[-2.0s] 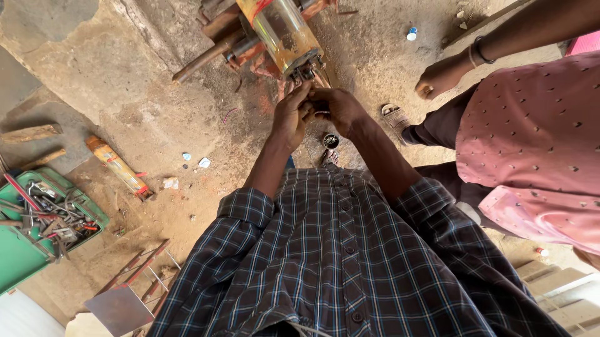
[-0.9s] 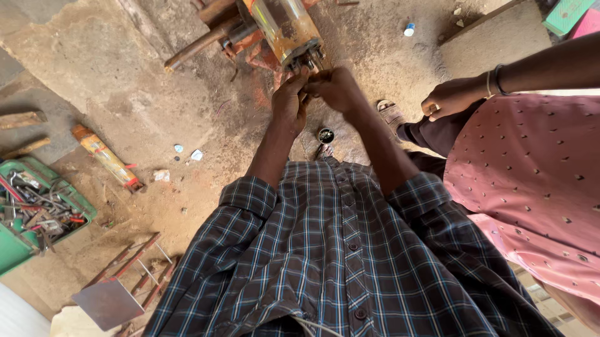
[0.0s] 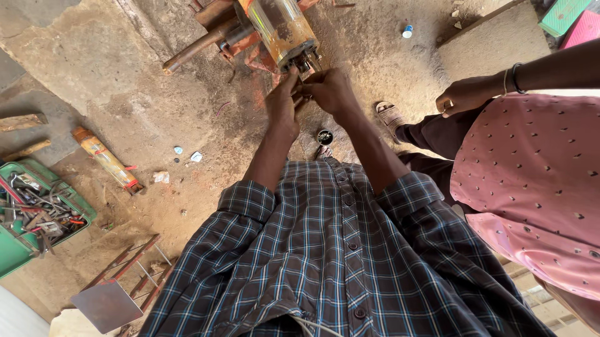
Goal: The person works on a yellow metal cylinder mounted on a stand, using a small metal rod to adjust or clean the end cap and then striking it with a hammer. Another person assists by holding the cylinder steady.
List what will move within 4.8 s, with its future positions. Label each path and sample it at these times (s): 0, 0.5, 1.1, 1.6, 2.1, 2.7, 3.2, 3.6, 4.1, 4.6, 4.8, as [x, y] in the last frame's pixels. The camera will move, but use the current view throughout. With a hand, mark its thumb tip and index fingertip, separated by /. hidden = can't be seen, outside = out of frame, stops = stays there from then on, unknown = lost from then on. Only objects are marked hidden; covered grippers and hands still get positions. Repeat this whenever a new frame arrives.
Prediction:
small metal rod (hex key): [302, 99] [300, 78] [291, 93] [310, 106] [313, 113] [353, 80] [351, 81] [331, 94] [348, 86] [336, 92] [333, 96]
left hand: [297, 58]/[304, 69] [296, 51]/[293, 61] [284, 82]/[286, 79] [315, 74]/[308, 77] [319, 88]/[316, 90] [325, 98]/[303, 67] [331, 95]/[319, 56] [330, 95]/[319, 61] [336, 94]/[316, 59] stops
right hand: [299, 83]/[296, 88] [307, 81]/[305, 86] [324, 94]/[325, 100] [316, 77]/[312, 92] [321, 86]/[313, 98] [340, 78]/[335, 72] [340, 80]/[335, 77] [340, 89]/[334, 84] [339, 84]/[337, 85] [339, 86]/[341, 84] [337, 86]/[341, 81]

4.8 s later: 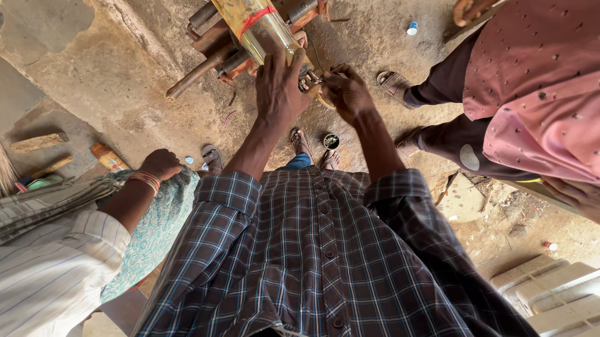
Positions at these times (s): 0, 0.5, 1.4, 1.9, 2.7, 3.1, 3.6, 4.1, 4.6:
small metal rod (hex key): [321, 81] [324, 87] hidden hidden [293, 93] [314, 88] [311, 87] [317, 99] [323, 107]
left hand: [323, 83]/[303, 39] [333, 90]/[313, 52] [328, 93]/[319, 71] [328, 79]/[333, 55] [287, 107]/[265, 73] [301, 109]/[302, 107] [311, 107]/[314, 106] [322, 80]/[321, 95] [321, 80]/[322, 91]
right hand: [324, 69]/[329, 64] [323, 76]/[329, 70] [341, 44]/[345, 47] [325, 80]/[324, 75] [294, 107]/[288, 99] [321, 97]/[317, 95] [318, 86]/[316, 84] [313, 99]/[320, 87] [329, 106]/[321, 119]

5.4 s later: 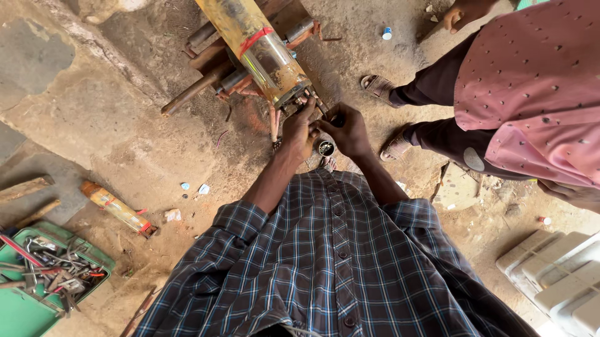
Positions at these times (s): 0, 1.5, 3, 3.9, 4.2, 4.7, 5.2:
small metal rod (hex key): [321, 114] [327, 112] [328, 110] [328, 109] [329, 122] [323, 125] [317, 126]
left hand: [315, 93]/[315, 108] [326, 97]/[326, 104] [323, 98]/[322, 107] [330, 97]/[329, 105] [325, 98]/[328, 102] [328, 95]/[328, 101] [330, 105]/[326, 107]
right hand: [319, 120]/[325, 120] [323, 117]/[328, 112] [320, 115]/[326, 110] [324, 110]/[326, 106] [322, 110]/[319, 110] [319, 111]/[325, 107] [308, 90]/[315, 84]

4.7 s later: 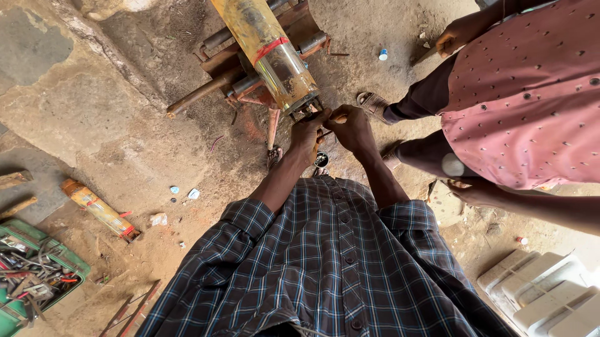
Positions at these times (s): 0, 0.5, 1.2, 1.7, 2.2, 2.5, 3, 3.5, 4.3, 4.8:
small metal rod (hex key): [325, 134] [321, 134] [307, 127] [306, 127] [310, 132] [330, 129] [300, 130] [296, 129] [286, 124] [286, 128]
left hand: [333, 104]/[332, 111] [334, 115]/[330, 116] [313, 123]/[323, 127] [298, 121]/[321, 122] [310, 135]/[321, 128] [303, 136]/[310, 128] [299, 121]/[297, 124] [285, 123]/[284, 126] [284, 130]/[279, 141] [283, 134]/[277, 140]
right hand: [322, 120]/[328, 117] [314, 99]/[321, 94] [319, 99]/[324, 97] [310, 146]/[317, 140] [312, 145]/[314, 135] [319, 130]/[316, 130] [299, 137]/[303, 127] [288, 128]/[286, 128] [291, 121]/[282, 121] [292, 119]/[284, 121]

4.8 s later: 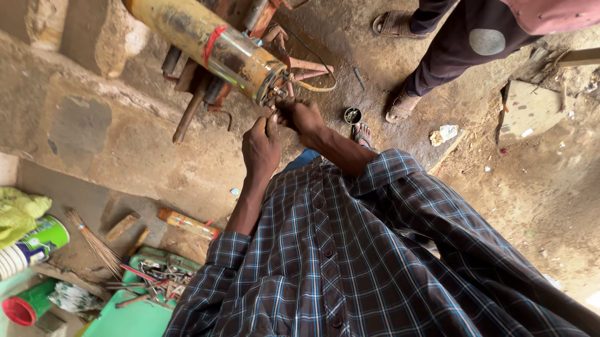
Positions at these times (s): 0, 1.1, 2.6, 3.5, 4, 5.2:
small metal rod (hex key): [277, 109] [291, 102] hidden hidden [283, 96] [301, 83]
left hand: [274, 117]/[273, 124] [276, 107]/[285, 123] [269, 88]/[284, 88] [288, 92]/[292, 93] [278, 97]/[289, 108] [311, 75]/[311, 75]
right hand: [280, 98]/[273, 103] [283, 93]/[287, 99] [283, 102]/[284, 107] [285, 70]/[279, 86] [282, 72]/[275, 82] [288, 74]/[287, 79]

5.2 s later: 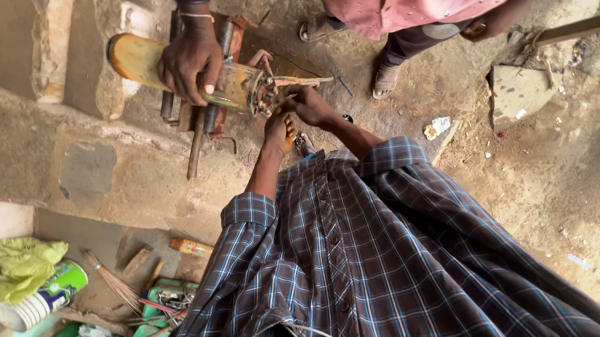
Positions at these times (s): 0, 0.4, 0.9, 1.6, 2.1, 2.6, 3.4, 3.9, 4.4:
small metal rod (hex key): [284, 101] [284, 108] [282, 100] [287, 99] [285, 97] [289, 95] [295, 96] [299, 103] [290, 93]
left hand: [292, 92]/[293, 92] [273, 97]/[274, 103] [272, 83]/[275, 90] [275, 78]/[280, 90] [273, 76]/[284, 85] [284, 71]/[292, 82] [288, 71]/[295, 78] [284, 74]/[295, 71] [287, 70]/[295, 81]
right hand: [269, 95]/[270, 99] [289, 100]/[290, 106] [281, 92]/[279, 97] [284, 91]/[283, 98] [283, 90]/[283, 95] [282, 98]/[281, 90] [281, 103]/[283, 89] [273, 92]/[272, 99] [276, 93]/[286, 93]

